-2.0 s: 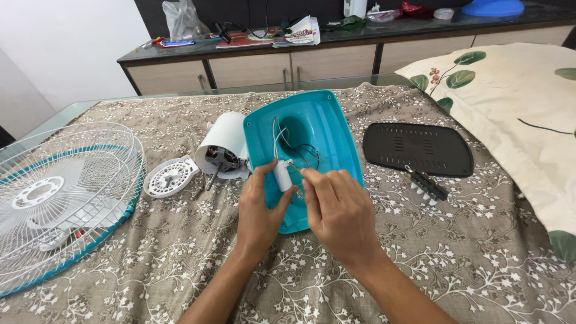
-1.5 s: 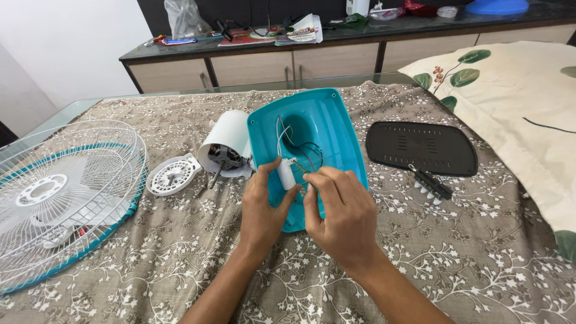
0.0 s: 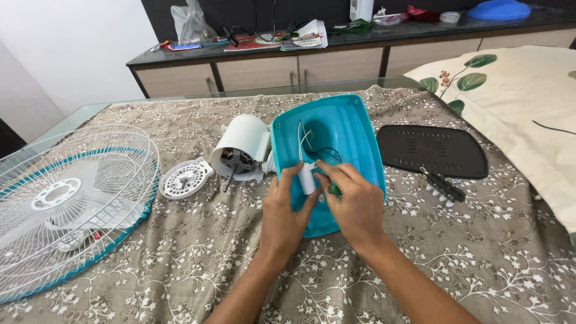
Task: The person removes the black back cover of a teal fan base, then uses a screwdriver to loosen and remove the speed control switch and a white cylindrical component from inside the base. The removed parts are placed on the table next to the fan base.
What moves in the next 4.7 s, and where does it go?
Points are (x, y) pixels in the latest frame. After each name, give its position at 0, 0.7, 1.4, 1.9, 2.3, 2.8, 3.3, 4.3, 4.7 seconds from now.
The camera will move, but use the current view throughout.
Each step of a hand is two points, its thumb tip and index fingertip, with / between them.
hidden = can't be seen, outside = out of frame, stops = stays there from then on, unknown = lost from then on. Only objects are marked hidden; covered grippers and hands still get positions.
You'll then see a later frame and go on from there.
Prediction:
green-handled screwdriver: (334, 189) (341, 190) (498, 185) (509, 197) (510, 197) (477, 189) (407, 234) (420, 241) (420, 241)
white cylindrical capacitor: (307, 179) (307, 180) (305, 178) (307, 179) (311, 182) (308, 179) (329, 194) (365, 232) (342, 222)
left hand: (316, 193)/(299, 164) (319, 191)/(300, 163) (316, 192)/(297, 165) (319, 194)/(298, 166) (324, 196)/(303, 167) (321, 196)/(299, 166) (343, 212)/(318, 181) (355, 221)/(348, 205) (329, 188)/(316, 173)
right hand: (316, 177)/(318, 162) (323, 175)/(326, 166) (472, 193)/(477, 190) (486, 207)/(493, 202) (488, 206)/(490, 203) (443, 191)/(460, 187) (386, 240)/(392, 229) (361, 234)/(357, 210) (341, 227)/(338, 204)

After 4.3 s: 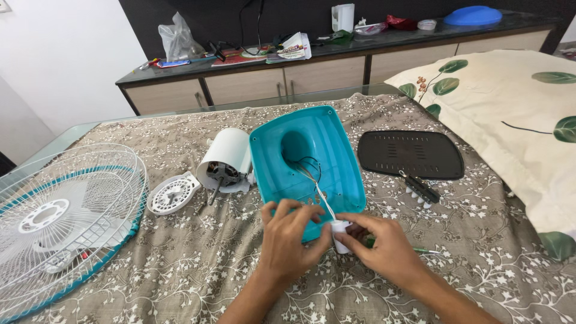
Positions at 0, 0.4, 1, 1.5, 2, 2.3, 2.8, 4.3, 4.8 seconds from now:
white cylindrical capacitor: (341, 237) (319, 228) (289, 242) (293, 243) (298, 224) (294, 241) (290, 239) stops
left hand: (329, 227)/(322, 211) (302, 196)/(290, 182) (288, 192)/(286, 185) (291, 194)/(287, 178) (297, 195)/(293, 190) (298, 200)/(295, 191) (296, 195)/(291, 190) (285, 192)/(287, 190) (288, 193)/(287, 192)
right hand: (338, 239)/(334, 216) (318, 233)/(315, 211) (298, 187)/(295, 178) (297, 189)/(302, 183) (305, 193)/(306, 184) (306, 193)/(306, 182) (319, 177)/(320, 171) (297, 181)/(296, 173) (296, 190)/(296, 183)

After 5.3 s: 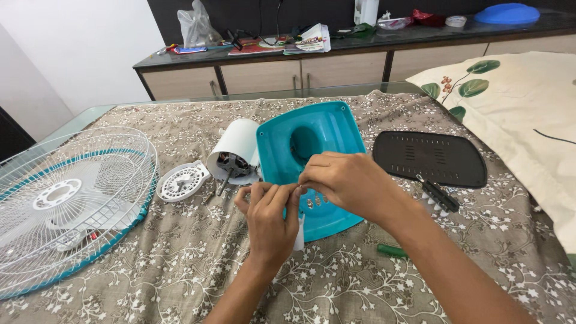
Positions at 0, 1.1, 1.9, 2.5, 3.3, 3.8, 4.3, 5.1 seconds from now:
white cylindrical capacitor: (300, 235) (306, 230) (313, 226) (316, 223) (315, 222) stops
left hand: (299, 190)/(298, 189) (308, 196)/(304, 188) (312, 183)/(313, 166) (313, 181)/(309, 179) (311, 184)/(308, 178) (311, 185)/(308, 178) (310, 184)/(307, 178) (304, 185)/(304, 175)
right hand: (308, 190)/(306, 183) (320, 187)/(320, 177) (321, 174)/(318, 168) (323, 177)/(324, 173) (313, 175)/(318, 183) (314, 179)/(317, 181) (315, 179)/(318, 177) (318, 183)/(316, 174)

